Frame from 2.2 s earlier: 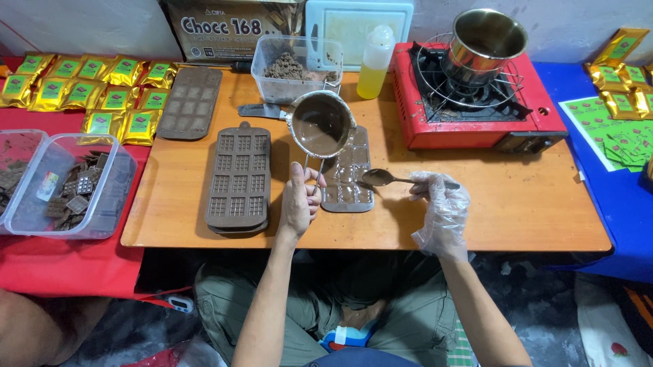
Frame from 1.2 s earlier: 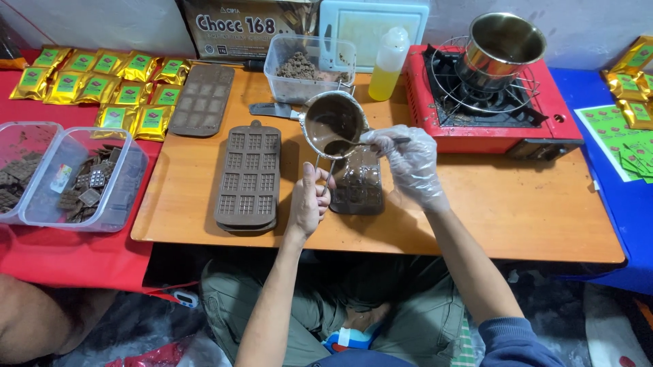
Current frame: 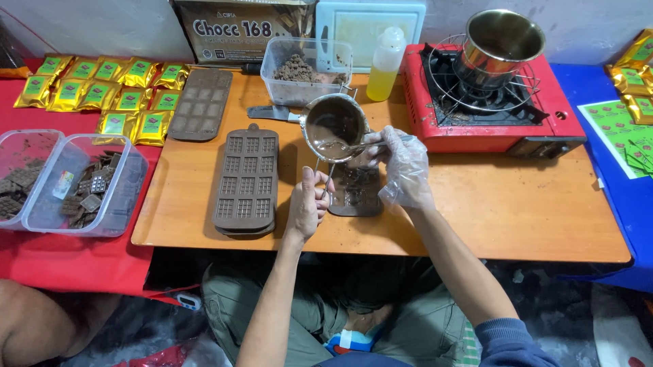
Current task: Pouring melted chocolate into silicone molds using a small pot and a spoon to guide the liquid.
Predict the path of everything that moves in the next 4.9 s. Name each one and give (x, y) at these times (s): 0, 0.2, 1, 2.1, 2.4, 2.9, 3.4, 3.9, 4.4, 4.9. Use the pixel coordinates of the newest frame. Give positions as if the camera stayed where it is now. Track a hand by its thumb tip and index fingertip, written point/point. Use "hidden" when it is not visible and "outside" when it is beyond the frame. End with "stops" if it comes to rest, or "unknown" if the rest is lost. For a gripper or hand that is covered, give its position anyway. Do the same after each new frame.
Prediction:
small steel melting pot with wire handle: (335, 126) (335, 127) (329, 126) (330, 126) (329, 126) (332, 125) (337, 128) (332, 127) (315, 124) (316, 124)
metal spoon: (365, 146) (367, 149) (384, 197) (387, 198) (393, 187) (377, 136) (367, 146) (372, 157) (368, 191) (367, 192)
left hand: (307, 168)/(334, 191) (306, 167)/(333, 191) (304, 166)/(332, 189) (304, 166)/(332, 189) (303, 166)/(332, 190) (305, 165)/(332, 189) (309, 168)/(334, 192) (304, 168)/(332, 191) (290, 166)/(324, 186) (291, 165)/(325, 186)
right hand: (381, 125)/(370, 136) (386, 127)/(381, 136) (403, 186)/(392, 194) (411, 192)/(399, 199) (422, 171)/(407, 180) (399, 122)/(387, 127) (387, 123)/(377, 135) (392, 135)/(388, 145) (382, 177)/(373, 186) (379, 180)/(372, 186)

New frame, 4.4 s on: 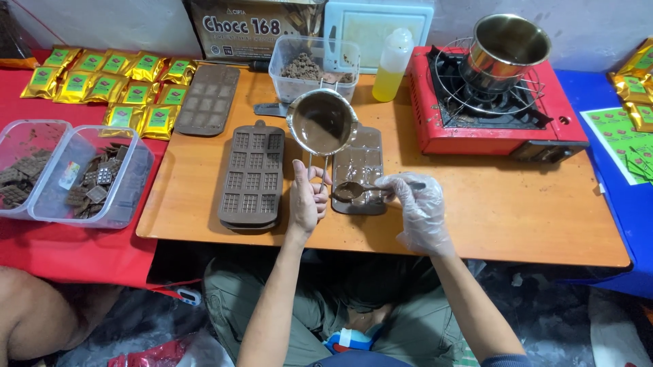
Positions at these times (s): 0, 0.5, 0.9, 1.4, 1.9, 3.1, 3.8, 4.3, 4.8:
metal spoon: (373, 189) (372, 189) (372, 190) (371, 186) (372, 185) (398, 185) (400, 186) stops
right hand: (387, 175)/(379, 184) (385, 178)/(377, 184) (386, 180)/(378, 189) (389, 178)/(383, 185) (389, 178)/(382, 185) (417, 178)/(407, 184) (417, 178)/(408, 185) stops

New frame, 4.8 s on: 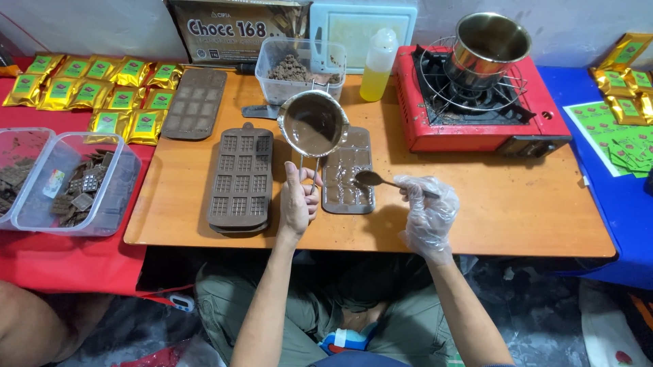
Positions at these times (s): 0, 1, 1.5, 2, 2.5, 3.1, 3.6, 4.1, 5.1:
metal spoon: (392, 185) (394, 180) (385, 134) (350, 137) (341, 134) stops
right hand: (408, 176)/(399, 184) (415, 171)/(405, 179) (407, 125)/(397, 128) (362, 126)/(359, 126) (372, 202)/(376, 185) (359, 201)/(358, 206) (360, 198)/(365, 202) (356, 200)/(361, 202) (378, 192)/(373, 195)

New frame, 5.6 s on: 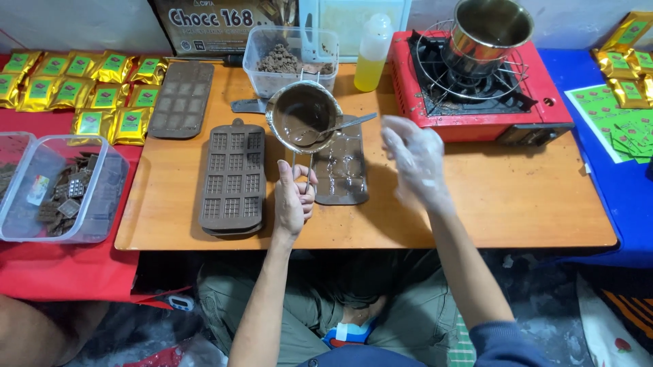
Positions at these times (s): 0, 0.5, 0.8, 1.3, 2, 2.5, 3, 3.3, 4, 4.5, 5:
small steel melting pot with wire handle: (304, 116) (310, 117) (310, 118) (310, 118) (313, 118) (313, 119) (321, 121) (322, 120) (320, 112) (325, 119) (326, 119)
metal spoon: (335, 128) (339, 127) (341, 127) (342, 130) (340, 137) (336, 130) (339, 105) (337, 99) (309, 119) (350, 114) (345, 120)
left hand: (281, 163)/(315, 183) (286, 163)/(318, 184) (286, 163)/(318, 184) (288, 163)/(318, 184) (293, 163)/(320, 184) (297, 164)/(322, 184) (301, 166)/(323, 189) (302, 167)/(325, 189) (295, 165)/(324, 186) stops
right hand: (381, 132)/(379, 127) (358, 119)/(351, 118) (356, 125)/(354, 126) (358, 131)/(356, 131) (360, 119)/(347, 120) (347, 106)/(342, 114) (353, 73)/(346, 82) (348, 63)/(344, 72) (311, 140)/(295, 153) (369, 116)/(361, 120) (354, 117)/(353, 114)

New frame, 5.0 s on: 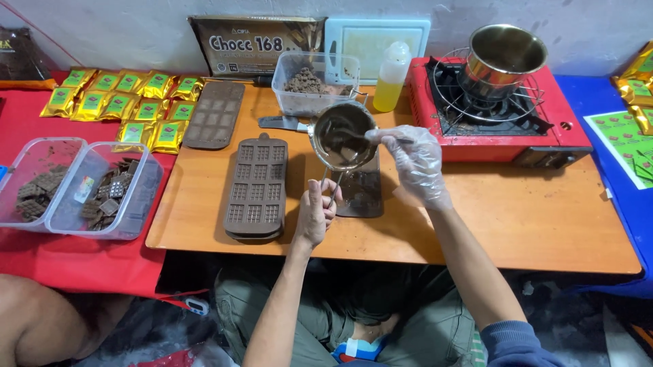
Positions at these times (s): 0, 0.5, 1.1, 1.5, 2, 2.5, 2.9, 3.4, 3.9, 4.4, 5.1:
metal spoon: (362, 137) (376, 139) (358, 146) (363, 125) (364, 123) (361, 132) (368, 156) (364, 124) (377, 140) (362, 154) (374, 129)
right hand: (371, 134)/(370, 131) (390, 131)/(383, 136) (363, 133)/(365, 137) (379, 110)/(377, 114) (383, 121)/(379, 119) (367, 131)/(367, 133) (383, 137)/(368, 146) (379, 105)/(367, 112) (392, 131)/(383, 133) (366, 138)/(363, 143) (383, 125)/(381, 128)

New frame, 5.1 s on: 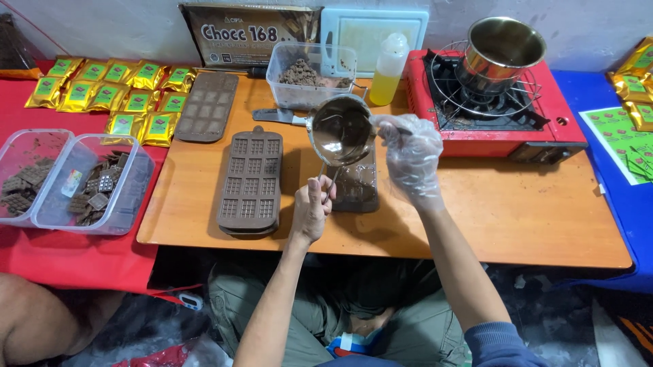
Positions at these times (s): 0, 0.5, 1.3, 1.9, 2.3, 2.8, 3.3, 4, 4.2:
metal spoon: (372, 122) (356, 150) (363, 118) (353, 154) (359, 122) (373, 138) (353, 137) (370, 131) (366, 152)
right hand: (382, 119)/(379, 122) (366, 134)/(356, 140) (368, 115)/(367, 117) (365, 141)/(353, 144) (377, 107)/(364, 113) (386, 131)/(374, 135) (360, 125)/(358, 129) (381, 131)/(373, 134) (380, 140)/(366, 149)

